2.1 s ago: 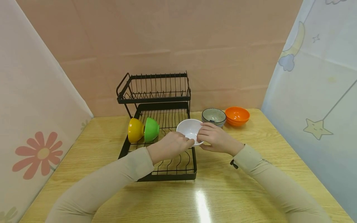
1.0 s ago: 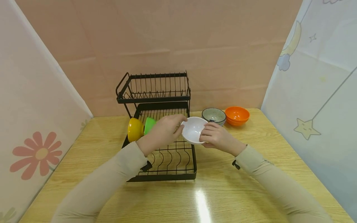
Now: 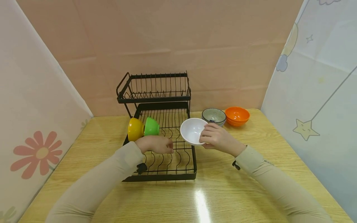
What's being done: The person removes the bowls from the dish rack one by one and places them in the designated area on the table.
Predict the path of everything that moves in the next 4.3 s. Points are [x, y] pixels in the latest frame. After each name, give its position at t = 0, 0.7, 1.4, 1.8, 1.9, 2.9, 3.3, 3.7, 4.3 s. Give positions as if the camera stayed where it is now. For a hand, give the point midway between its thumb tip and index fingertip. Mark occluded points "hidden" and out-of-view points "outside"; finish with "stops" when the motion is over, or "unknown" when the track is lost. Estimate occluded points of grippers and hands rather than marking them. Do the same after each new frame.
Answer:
white bowl: [194, 131] [196, 131] [208, 126] [208, 133] [208, 134] [207, 142] stops
right hand: [205, 144] [206, 144] [216, 139] [216, 144] [216, 145] [214, 151] stops

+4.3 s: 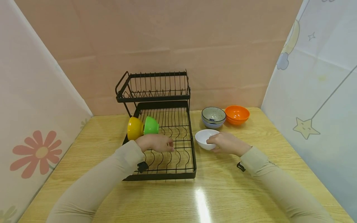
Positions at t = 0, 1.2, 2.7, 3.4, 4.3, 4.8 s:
left hand: [175, 152] [175, 153] [175, 153] [175, 153] [149, 113] [149, 119]
right hand: [214, 150] [213, 157] [225, 129] [230, 139] stops

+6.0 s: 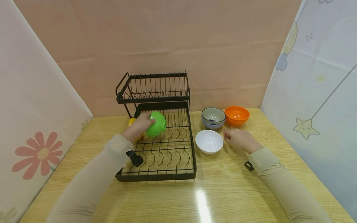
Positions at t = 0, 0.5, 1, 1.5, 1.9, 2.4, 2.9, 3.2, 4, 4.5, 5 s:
green bowl: [156, 125] [179, 120] [187, 124] [188, 132] [187, 131] [189, 130] stops
left hand: [157, 117] [180, 128] [184, 137] [187, 145] stops
right hand: [230, 140] [231, 140] [231, 139] [231, 140] [233, 130] [212, 122] [199, 138] [198, 141] [200, 144] stops

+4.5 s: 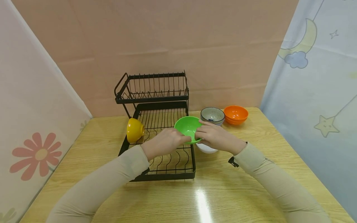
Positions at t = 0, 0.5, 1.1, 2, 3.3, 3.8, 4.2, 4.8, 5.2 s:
green bowl: [189, 130] [190, 130] [192, 131] [191, 130] [208, 125] [208, 136] [208, 140] stops
left hand: [187, 143] [188, 143] [186, 129] [173, 141] stops
right hand: [200, 144] [200, 143] [202, 142] [202, 143] [219, 137] [219, 145] [218, 148] stops

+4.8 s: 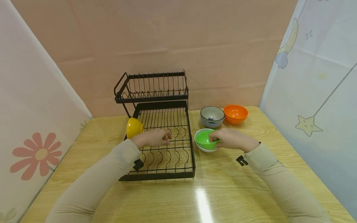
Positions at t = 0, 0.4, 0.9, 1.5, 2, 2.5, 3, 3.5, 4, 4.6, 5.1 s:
left hand: [173, 143] [174, 143] [173, 143] [174, 143] [174, 142] [174, 143] [174, 143] [166, 130] [133, 113] [132, 125] [134, 125]
right hand: [219, 149] [219, 148] [220, 151] [220, 153] [219, 131] [229, 127] [229, 135] stops

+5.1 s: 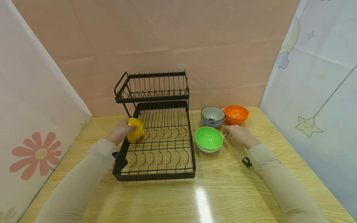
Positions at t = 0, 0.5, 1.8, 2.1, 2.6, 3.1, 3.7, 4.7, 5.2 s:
yellow bowl: [136, 129] [137, 129] [186, 125] [185, 128] [185, 128] [186, 127] [188, 127] [189, 127] [192, 127]
left hand: [134, 124] [135, 124] [188, 140] [188, 141] [187, 141] [188, 141] [191, 141] [191, 141] [177, 119]
right hand: [229, 136] [228, 137] [230, 137] [229, 137] [223, 124] [197, 135] [196, 140] [199, 140] [201, 139]

